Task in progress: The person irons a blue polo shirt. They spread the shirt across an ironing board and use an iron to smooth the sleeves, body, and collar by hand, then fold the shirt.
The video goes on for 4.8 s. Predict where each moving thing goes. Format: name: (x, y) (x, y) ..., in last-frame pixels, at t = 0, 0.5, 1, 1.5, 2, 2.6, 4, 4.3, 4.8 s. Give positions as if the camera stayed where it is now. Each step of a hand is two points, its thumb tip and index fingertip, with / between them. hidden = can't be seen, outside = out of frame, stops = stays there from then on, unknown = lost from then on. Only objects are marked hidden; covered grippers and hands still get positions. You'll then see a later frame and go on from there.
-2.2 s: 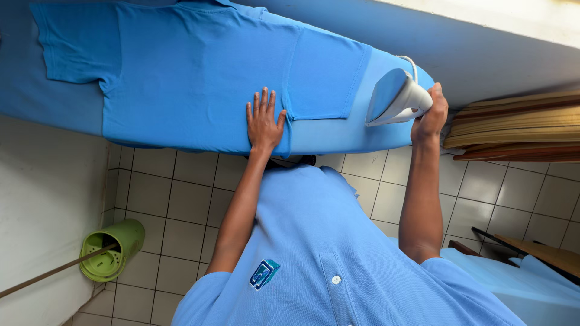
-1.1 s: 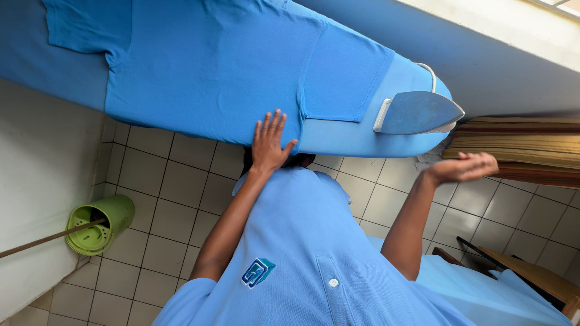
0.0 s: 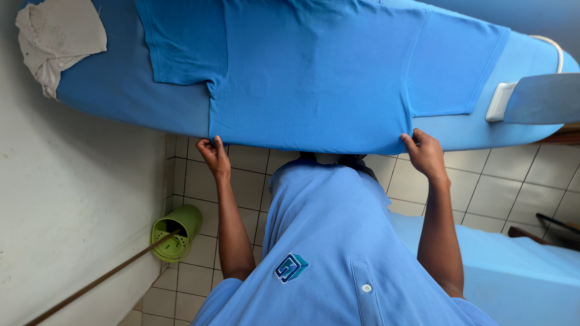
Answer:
white clothes iron: (538, 100) (538, 100) (538, 100) (538, 100) (538, 100) (538, 100) outside (536, 113) (396, 117)
blue polo shirt: (313, 74) (317, 94) (314, 95) (314, 89) (309, 90) (293, 91) stops
left hand: (216, 137)/(212, 140) (217, 147)/(220, 149) (226, 154)/(225, 159) (270, 151)/(263, 158) (425, 132)/(415, 128) (449, 120)/(453, 94) (475, 115)/(469, 101) (392, 113)/(387, 95) (330, 112)/(314, 93)
right hand: (402, 136)/(413, 147) (403, 163)/(397, 162) (428, 162)/(430, 156) (457, 142)/(456, 138) (459, 150)/(462, 150) (541, 125)/(572, 109) outside (534, 116)/(554, 100) (395, 116)/(386, 95)

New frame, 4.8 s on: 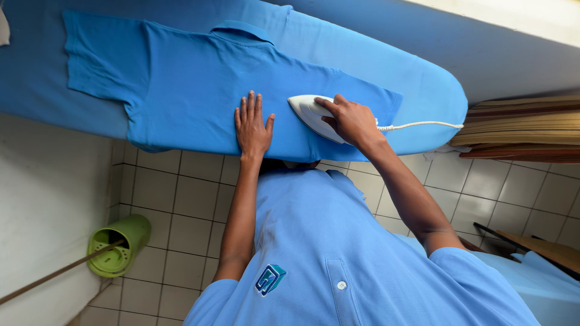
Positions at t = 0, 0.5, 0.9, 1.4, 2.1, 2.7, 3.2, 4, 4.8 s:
white clothes iron: (324, 119) (302, 81) (300, 76) (292, 69) (294, 69) (302, 74) (328, 83) (363, 104) (409, 76)
left hand: (273, 114)/(258, 95) (272, 110)/(259, 85) (275, 106)/(259, 79) (266, 77)/(257, 49) (266, 73)/(257, 46) (267, 73)/(258, 47) (295, 85)/(281, 57) (319, 90)/(308, 63) (298, 108)/(282, 86)
right hand: (325, 118)/(317, 98) (305, 83)/(296, 63) (305, 79)/(301, 59) (296, 73)/(292, 52) (297, 70)/(297, 51) (304, 71)/(306, 54) (330, 81)/(333, 63) (365, 99)/(369, 79) (410, 67)/(400, 49)

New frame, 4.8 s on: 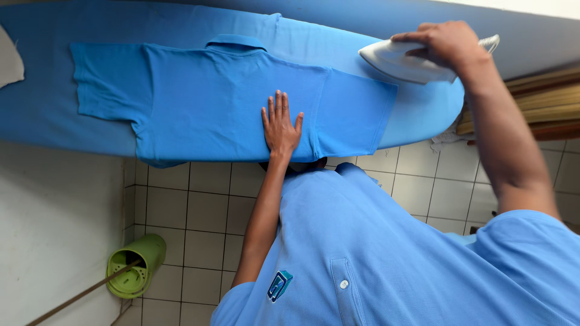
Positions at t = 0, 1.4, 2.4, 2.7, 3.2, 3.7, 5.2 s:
white clothes iron: (410, 61) (284, 69) (315, 71) (317, 67) (350, 49) (324, 63) (210, 42)
left hand: (301, 113)/(283, 94) (262, 120)/(248, 98) (230, 105)/(212, 85) (231, 105)/(213, 86) (230, 103)/(210, 86) (229, 104)/(205, 91) (184, 25)/(180, 27)
right hand: (409, 53)/(396, 37) (285, 67)/(271, 52) (316, 67)/(307, 48) (318, 59)/(312, 38) (348, 33)/(349, 12) (326, 64)/(313, 42) (206, 36)/(206, 17)

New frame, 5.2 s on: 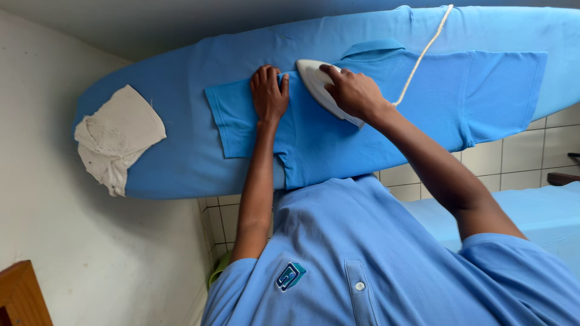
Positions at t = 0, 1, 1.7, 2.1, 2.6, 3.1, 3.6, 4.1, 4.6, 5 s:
white clothes iron: (330, 91) (321, 99) (371, 103) (369, 94) (384, 100) (410, 80) (415, 75) (424, 90) (446, 84) (404, 109)
left hand: (287, 74)/(279, 75) (271, 70)/(269, 62) (292, 74)/(281, 58) (332, 85)/(324, 59) (332, 83)/(326, 59) (331, 81)/(323, 57) (331, 81)/(322, 58) (330, 83)/(322, 61) (328, 90)/(320, 65) (304, 88)/(291, 65)
right hand: (326, 86)/(322, 65) (314, 94)/(310, 73) (367, 103)/(365, 84) (372, 87)/(371, 69) (386, 92)/(384, 72) (415, 68)/(421, 49) (421, 57)/(433, 41) (431, 76)/(443, 57) (461, 65)/(472, 49) (405, 98)/(409, 80)

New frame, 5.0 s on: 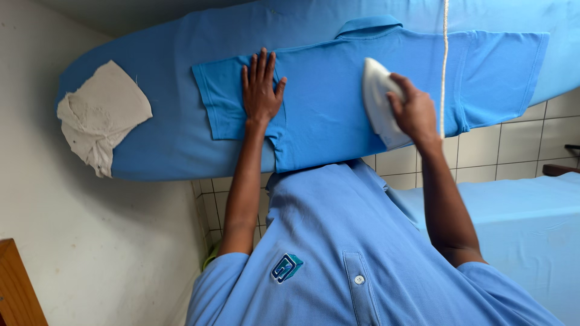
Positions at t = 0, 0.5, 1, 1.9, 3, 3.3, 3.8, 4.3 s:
white clothes iron: (386, 103) (310, 93) (330, 112) (327, 162) (327, 152) (353, 153) (346, 116) (309, 62)
blue polo shirt: (370, 96) (370, 96) (370, 96) (379, 100) (387, 81) (391, 87) (398, 97) (398, 97)
left hand: (286, 78)/(272, 54) (267, 72)/(255, 53) (274, 108)/(257, 91) (292, 168)/(290, 164) (295, 163)/(292, 159) (299, 163)/(289, 158) (316, 130)/(311, 134) (314, 119)/(300, 100)
right hand: (387, 92)/(391, 73) (306, 83)/(301, 64) (327, 103)/(318, 85) (322, 179)/(303, 172) (324, 163)/(304, 155) (350, 167)/(331, 155) (340, 111)/(336, 92) (302, 46)/(301, 25)

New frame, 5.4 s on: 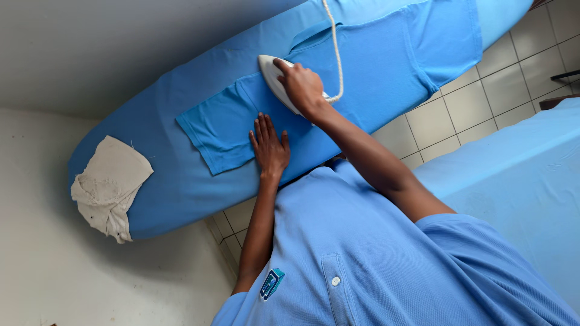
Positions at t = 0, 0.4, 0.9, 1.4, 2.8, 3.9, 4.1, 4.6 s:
white clothes iron: (285, 84) (306, 96) (297, 111) (263, 102) (222, 109) (250, 124) (235, 114) (235, 106)
blue polo shirt: (337, 94) (337, 94) (337, 94) (340, 83) (333, 79) stops
left hand: (284, 130)/(265, 116) (262, 127)/(242, 118) (206, 103)/(198, 101) (199, 107)/(195, 110) (228, 143)/(226, 152) (227, 152)/(226, 160) stops
right hand: (278, 76)/(275, 59) (297, 86)/(290, 69) (292, 107)/(280, 93) (254, 101)/(242, 87) (211, 109)/(197, 97) (248, 130)/(230, 125) (233, 120)/(214, 111) (225, 107)/(209, 95)

